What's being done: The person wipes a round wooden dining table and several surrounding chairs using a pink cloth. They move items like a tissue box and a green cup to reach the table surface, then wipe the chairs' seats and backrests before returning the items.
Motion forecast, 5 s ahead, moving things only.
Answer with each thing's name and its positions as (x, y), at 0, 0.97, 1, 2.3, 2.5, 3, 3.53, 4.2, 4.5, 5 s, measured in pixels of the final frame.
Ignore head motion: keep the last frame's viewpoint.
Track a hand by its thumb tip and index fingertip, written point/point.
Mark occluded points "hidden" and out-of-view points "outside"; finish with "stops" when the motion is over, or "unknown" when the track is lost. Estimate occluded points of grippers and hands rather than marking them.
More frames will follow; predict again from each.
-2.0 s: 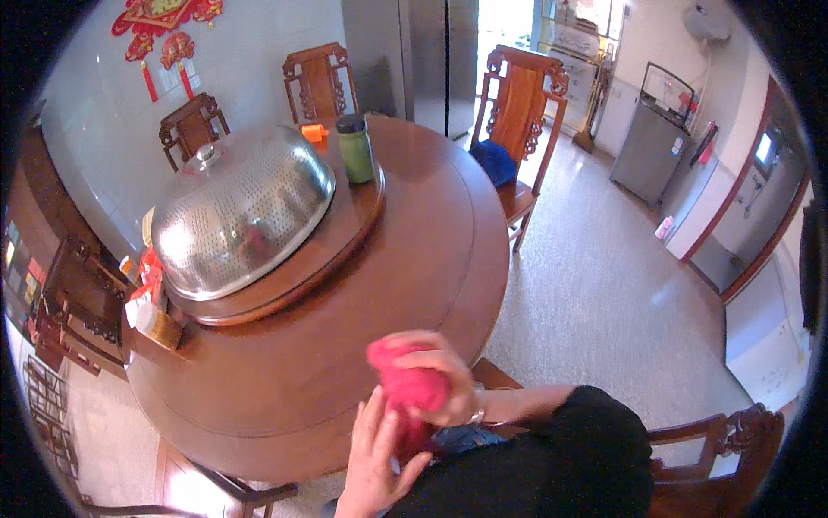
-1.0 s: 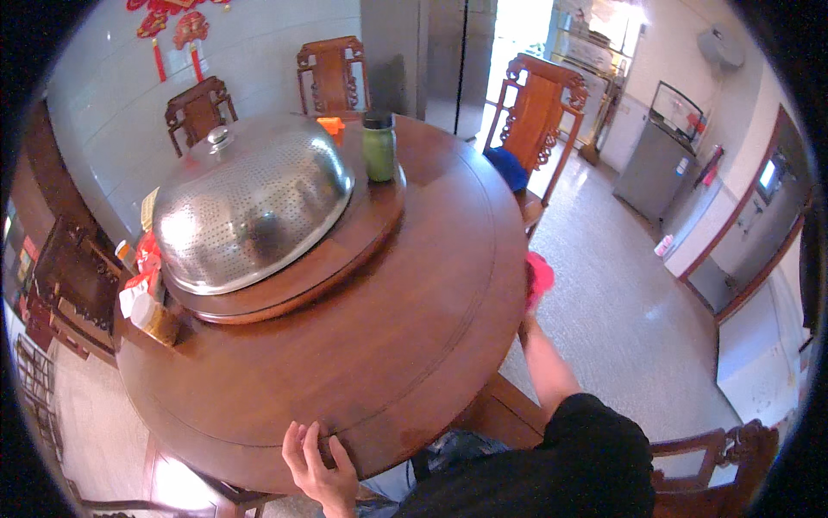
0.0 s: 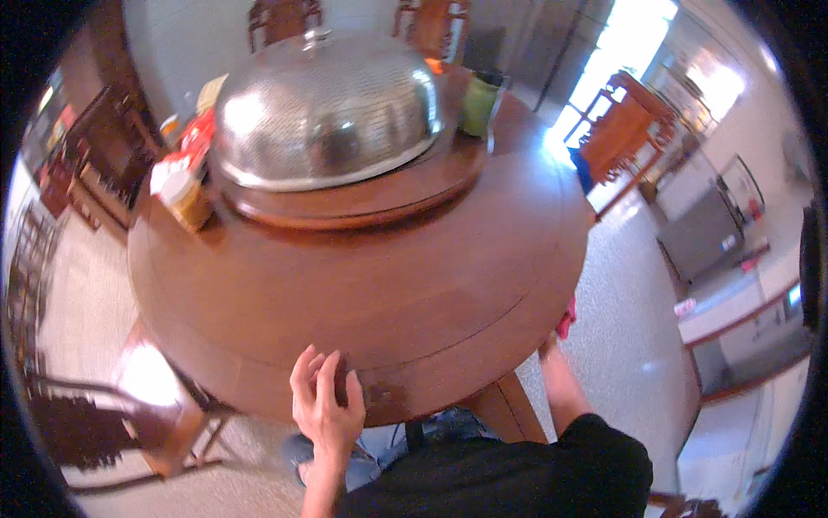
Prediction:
pink cloth: (568, 317) (539, 292) (523, 303) (520, 184) (567, 196) (454, 291) (204, 352) (162, 321) (174, 325) (227, 370)
left hand: (346, 375)/(335, 357) (340, 377)/(329, 357) (340, 377)/(329, 357) (338, 379)/(328, 360) (341, 378)/(331, 359) (346, 384)/(340, 374) (312, 438)/(279, 437) (207, 389)/(178, 387) (184, 374)/(155, 361) (173, 424)/(161, 404)
right hand: (555, 288)/(563, 278) (516, 304)/(523, 272) (503, 323)/(506, 286) (510, 183)/(510, 171) (560, 182)/(570, 177) (447, 297)/(436, 260) (202, 376)/(179, 355) (168, 341)/(148, 323) (182, 361)/(163, 339) (233, 399)/(204, 366)

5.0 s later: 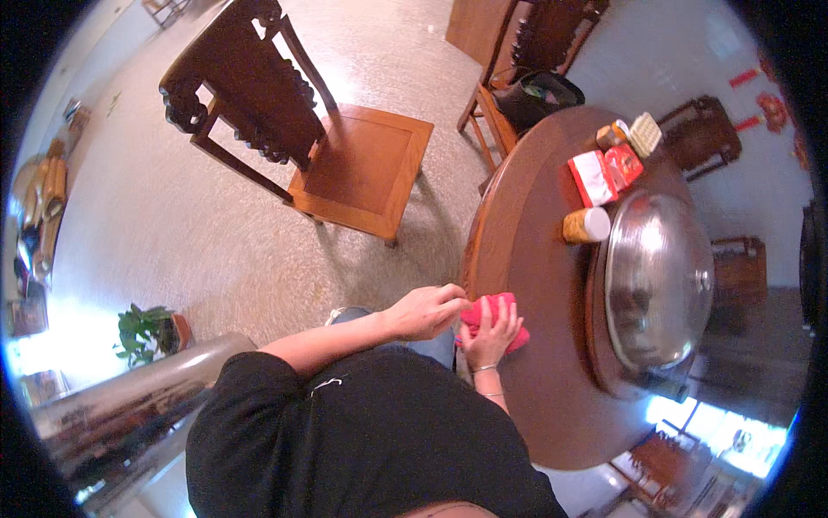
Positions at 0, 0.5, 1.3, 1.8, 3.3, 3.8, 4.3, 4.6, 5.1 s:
pink cloth: (493, 320) (394, 435) (351, 442) (295, 452) outside outside outside (535, 498) (571, 447)
left hand: (452, 318)/(465, 307) (368, 367)/(380, 368) (408, 451)/(416, 454) outside outside outside outside (574, 478)/(579, 471) (611, 411)/(619, 404)
right hand: (469, 323)/(487, 300) (408, 432)/(424, 436) (361, 441)/(368, 443) (305, 456)/(308, 455) outside outside outside (537, 500)/(539, 495) (568, 451)/(577, 447)

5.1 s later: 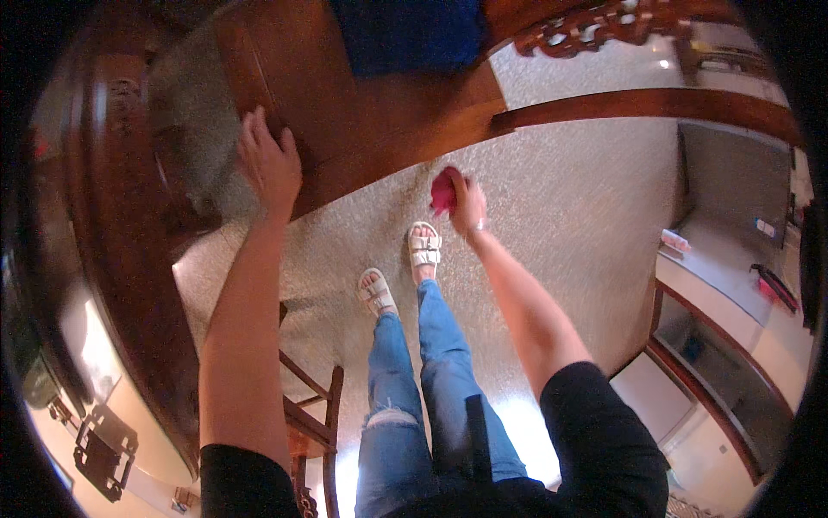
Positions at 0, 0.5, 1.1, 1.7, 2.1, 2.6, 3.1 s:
pink cloth: (445, 190) hidden hidden (421, 210) (445, 155) (341, 222) (469, 106)
right hand: (450, 201)/(454, 176) (419, 174)/(432, 161) (407, 176)/(410, 163) (434, 201)/(442, 187) (429, 142)/(439, 132) (322, 197)/(323, 187) (447, 136)/(477, 96)

